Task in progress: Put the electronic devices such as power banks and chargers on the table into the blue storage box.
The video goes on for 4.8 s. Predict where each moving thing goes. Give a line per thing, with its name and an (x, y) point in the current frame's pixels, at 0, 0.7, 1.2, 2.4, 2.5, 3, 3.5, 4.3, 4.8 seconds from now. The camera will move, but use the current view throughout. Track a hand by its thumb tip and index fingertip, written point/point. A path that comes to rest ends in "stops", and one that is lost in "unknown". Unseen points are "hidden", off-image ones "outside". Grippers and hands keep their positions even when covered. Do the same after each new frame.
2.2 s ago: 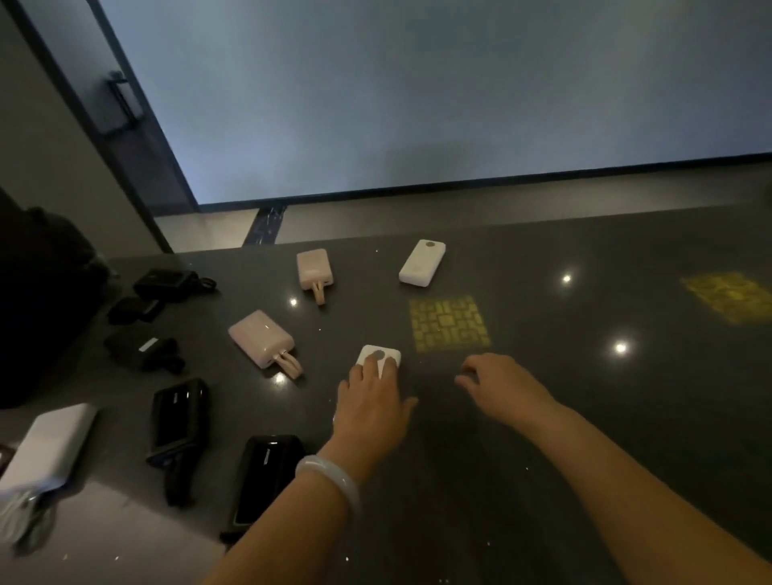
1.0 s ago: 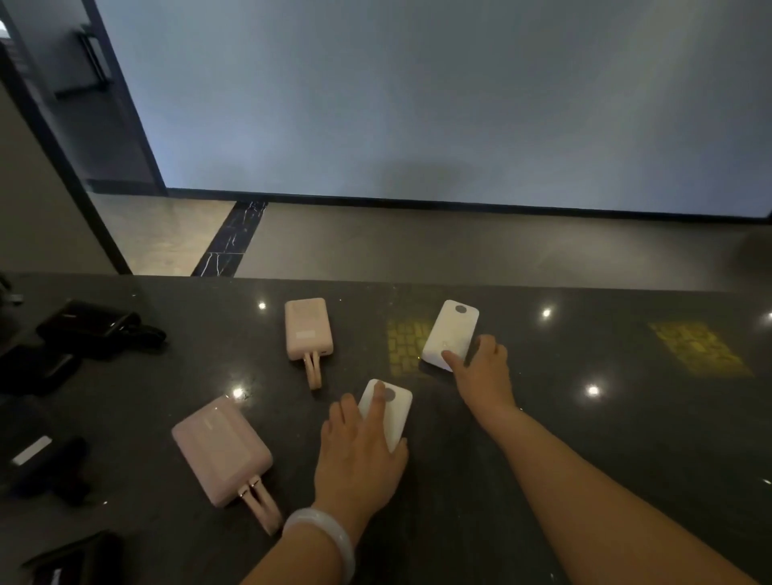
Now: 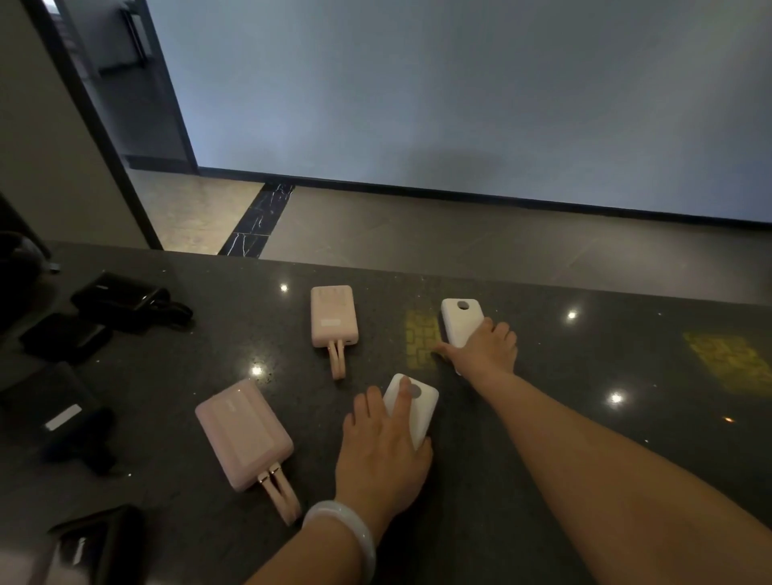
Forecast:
white power bank with round display: (408, 410) (415, 433) outside hidden hidden hidden hidden hidden hidden
white power bank with round display: (466, 329) (593, 541) outside hidden hidden hidden hidden hidden hidden
left hand: (432, 435)/(408, 374) (440, 460)/(419, 389) outside unknown
right hand: (434, 341)/(489, 320) (578, 569)/(627, 518) outside unknown

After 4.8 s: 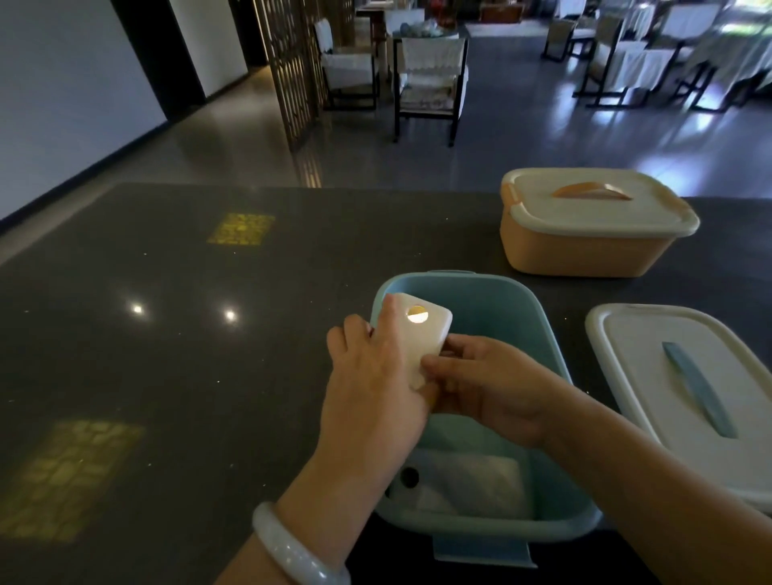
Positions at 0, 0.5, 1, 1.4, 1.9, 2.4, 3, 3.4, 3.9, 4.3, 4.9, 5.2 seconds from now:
white power bank with round display: (413, 350) (432, 376) (420, 349) (457, 363) (444, 402) (442, 405) (450, 426) (451, 426) stops
left hand: (439, 373)/(401, 286) (432, 360)/(416, 341) (430, 345)/(394, 326) (382, 351)/(376, 336) (378, 357)/(385, 357) (384, 362)/(385, 356) (382, 363)/(387, 353) (382, 362)/(385, 352) (382, 364)/(384, 356) (382, 360)/(369, 354) outside outside
right hand: (421, 364)/(401, 356) (445, 356)/(432, 344) (407, 404)/(422, 320) (458, 405)/(456, 336) (456, 437)/(428, 375) (440, 429)/(416, 370) (452, 449)/(418, 395) (455, 451)/(420, 397) (460, 452)/(422, 398) (438, 423)/(412, 374) (214, 482)/(148, 456) outside

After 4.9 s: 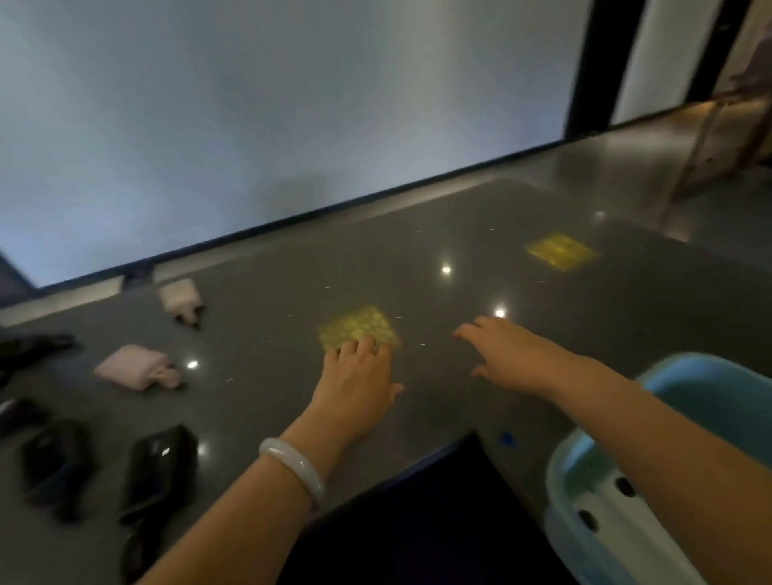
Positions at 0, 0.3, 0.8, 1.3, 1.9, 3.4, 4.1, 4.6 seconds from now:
glossy black power bank with strap: (159, 472) (159, 472) (159, 472) (155, 456) (162, 442) (618, 332) (725, 453) (689, 477)
glossy black power bank with strap: (57, 458) (57, 458) (57, 458) (57, 458) (75, 452) (477, 347) (658, 394) (661, 396)
left hand: (405, 377)/(388, 341) (258, 429)/(239, 396) (117, 507)/(86, 480) (66, 508)/(26, 492) (102, 450)/(36, 439) (508, 358)/(458, 298) (703, 436)/(667, 350) (698, 434)/(660, 336)
right hand: (468, 370)/(450, 329) (331, 401)/(316, 352) (176, 464)/(199, 423) (121, 492)/(168, 424) (140, 465)/(177, 402) (574, 346)/(626, 316) (695, 468)/(732, 437) (664, 491)/(688, 440)

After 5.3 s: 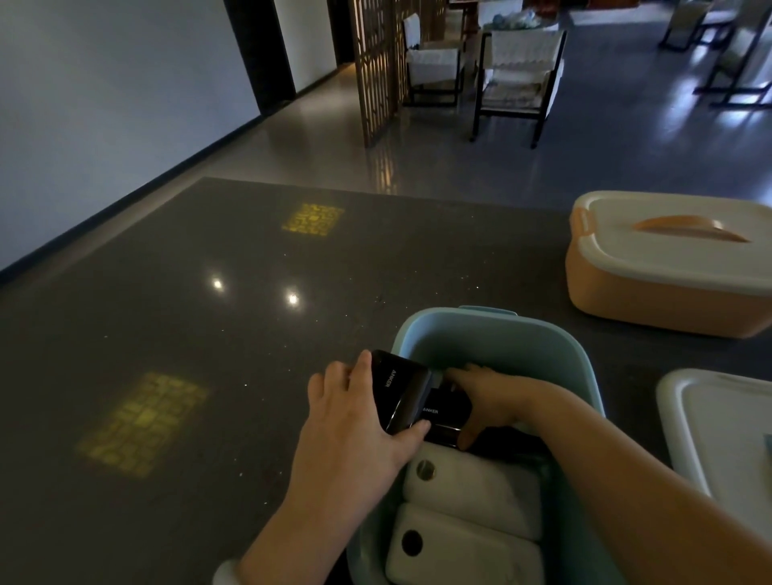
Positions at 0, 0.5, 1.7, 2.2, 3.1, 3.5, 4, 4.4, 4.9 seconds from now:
glossy black power bank with strap: (396, 391) (403, 365) (466, 377) (447, 397) stops
left hand: (434, 420)/(370, 334) (438, 390)/(379, 313) (401, 382)/(381, 338) (390, 391)/(385, 354) stops
right hand: (457, 444)/(437, 388) (432, 392)/(413, 388) (475, 421)/(464, 357) (464, 436)/(445, 369) (470, 430)/(454, 349) (492, 506)/(493, 467) (506, 503)/(506, 469) (497, 486)/(492, 459) (501, 491)/(492, 471)

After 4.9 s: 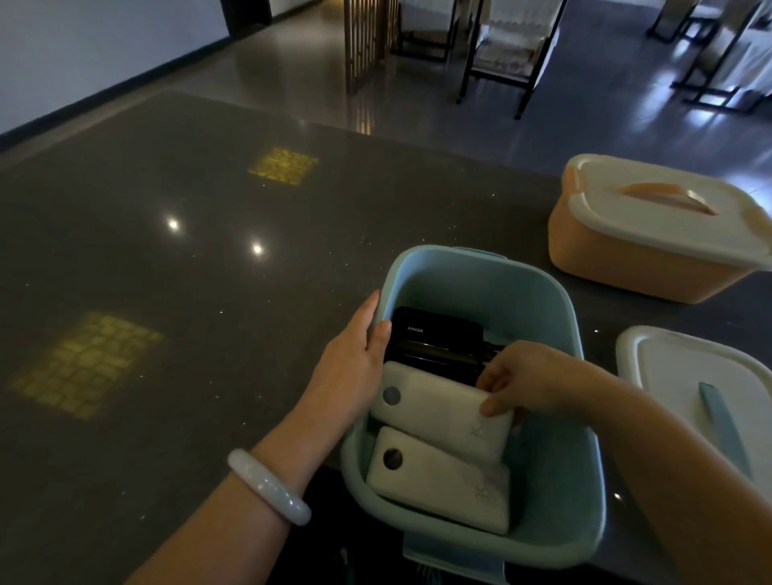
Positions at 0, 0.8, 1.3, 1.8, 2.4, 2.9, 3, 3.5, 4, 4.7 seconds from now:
white power bank with round display: (442, 411) (442, 472) stops
left hand: (386, 317)/(378, 283) (388, 315)/(379, 282) (387, 314)/(378, 279) (387, 313)/(378, 279) (160, 407)/(142, 381) outside outside outside outside outside
right hand: (481, 414)/(472, 398) (438, 442)/(424, 416) (435, 444)/(406, 427) (432, 430)/(409, 408) (239, 327)/(221, 314) outside outside outside outside outside

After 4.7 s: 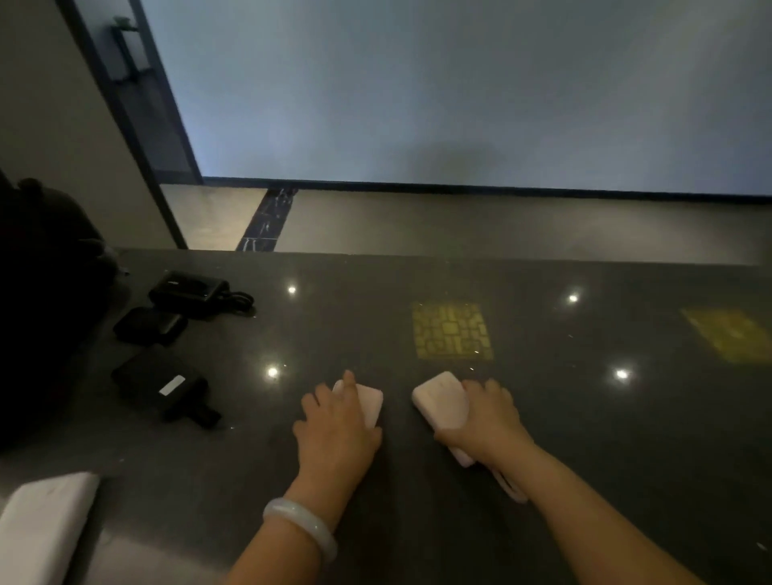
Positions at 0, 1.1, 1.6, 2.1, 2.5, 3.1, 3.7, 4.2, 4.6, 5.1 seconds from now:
glossy pink power bank with strap: (358, 413) hidden outside hidden hidden hidden hidden hidden hidden outside

